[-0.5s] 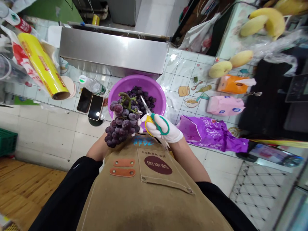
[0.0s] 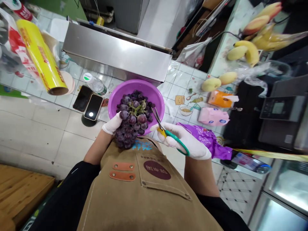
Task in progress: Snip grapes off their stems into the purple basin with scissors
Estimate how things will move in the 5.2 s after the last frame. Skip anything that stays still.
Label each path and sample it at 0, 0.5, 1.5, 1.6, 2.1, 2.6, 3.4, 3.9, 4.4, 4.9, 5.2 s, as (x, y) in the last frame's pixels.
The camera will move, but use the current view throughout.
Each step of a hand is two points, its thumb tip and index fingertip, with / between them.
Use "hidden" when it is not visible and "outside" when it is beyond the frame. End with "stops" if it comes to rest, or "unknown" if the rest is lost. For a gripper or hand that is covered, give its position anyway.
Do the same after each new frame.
bunch of dark purple grapes: hidden hidden (132, 122) (133, 121) (132, 123) (133, 123) (135, 123) (135, 124) (137, 125) stops
scissors with green and yellow handles: (165, 132) (158, 142) (147, 127) (148, 131) (152, 134) (152, 135) (167, 145) (171, 143) (176, 141) (175, 141) (175, 139)
right hand: (165, 139)/(153, 132) (163, 144)/(140, 148) (143, 115)/(135, 132) (146, 119)/(136, 137) (138, 128)/(147, 140) (133, 133)/(146, 141) (164, 146)/(154, 153) unknown

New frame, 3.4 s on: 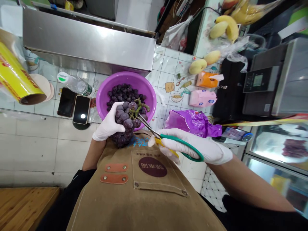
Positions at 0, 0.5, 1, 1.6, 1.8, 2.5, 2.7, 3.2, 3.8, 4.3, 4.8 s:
scissors with green and yellow handles: (165, 139) (169, 136) (174, 133) (172, 133) (171, 131) (168, 125) (165, 123) (160, 127) (161, 128) (159, 128) (158, 131)
left hand: (126, 133)/(125, 103) (123, 138)/(128, 104) (134, 138)/(130, 105) (136, 136)/(130, 105) (136, 132)/(130, 104) (132, 125)/(127, 101) (132, 127)/(127, 101) (137, 127)/(124, 101) (138, 128)/(123, 102) (137, 127)/(123, 102) (135, 125)/(122, 102)

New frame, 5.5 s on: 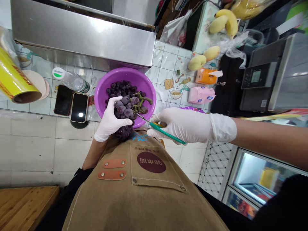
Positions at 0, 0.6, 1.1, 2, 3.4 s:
scissors with green and yellow handles: (157, 128) (164, 128) (158, 127) (160, 124) (169, 125)
left hand: (134, 122)/(122, 99) (126, 120)/(118, 99) (121, 123)/(117, 99) (130, 124)/(117, 100) (142, 131)/(123, 102)
right hand: (144, 140)/(163, 134) (150, 137)/(164, 141) (144, 132)/(156, 140) (155, 124)/(160, 125) (181, 122)/(180, 127)

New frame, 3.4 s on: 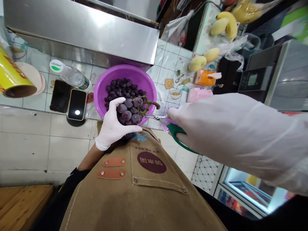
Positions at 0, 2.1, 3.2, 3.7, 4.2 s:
bunch of dark purple grapes: (131, 114) (131, 111) (120, 114) stops
scissors with green and yellow handles: (171, 124) hidden (158, 130) (156, 131) (153, 129)
left hand: (143, 130)/(124, 100) (139, 123)/(126, 98) (111, 121)/(113, 90) unknown

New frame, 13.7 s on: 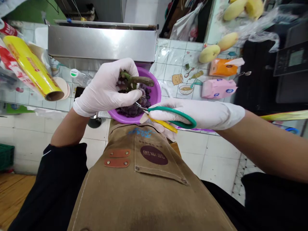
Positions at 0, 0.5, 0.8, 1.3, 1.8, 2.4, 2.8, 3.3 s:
bunch of dark purple grapes: (131, 94) (134, 90) (135, 83) (130, 79) (131, 74) (130, 77) (132, 73) (131, 71)
scissors with green and yellow handles: (156, 103) (154, 105) (151, 107) (147, 101) (139, 99) (142, 95) (145, 99) (146, 95)
left hand: (138, 94)/(132, 86) (141, 87)/(138, 82) (141, 72)/(132, 74) (132, 53)/(125, 62) (140, 41)/(121, 60) (141, 58)/(127, 66) (142, 46)/(131, 60) (150, 23)/(134, 50)

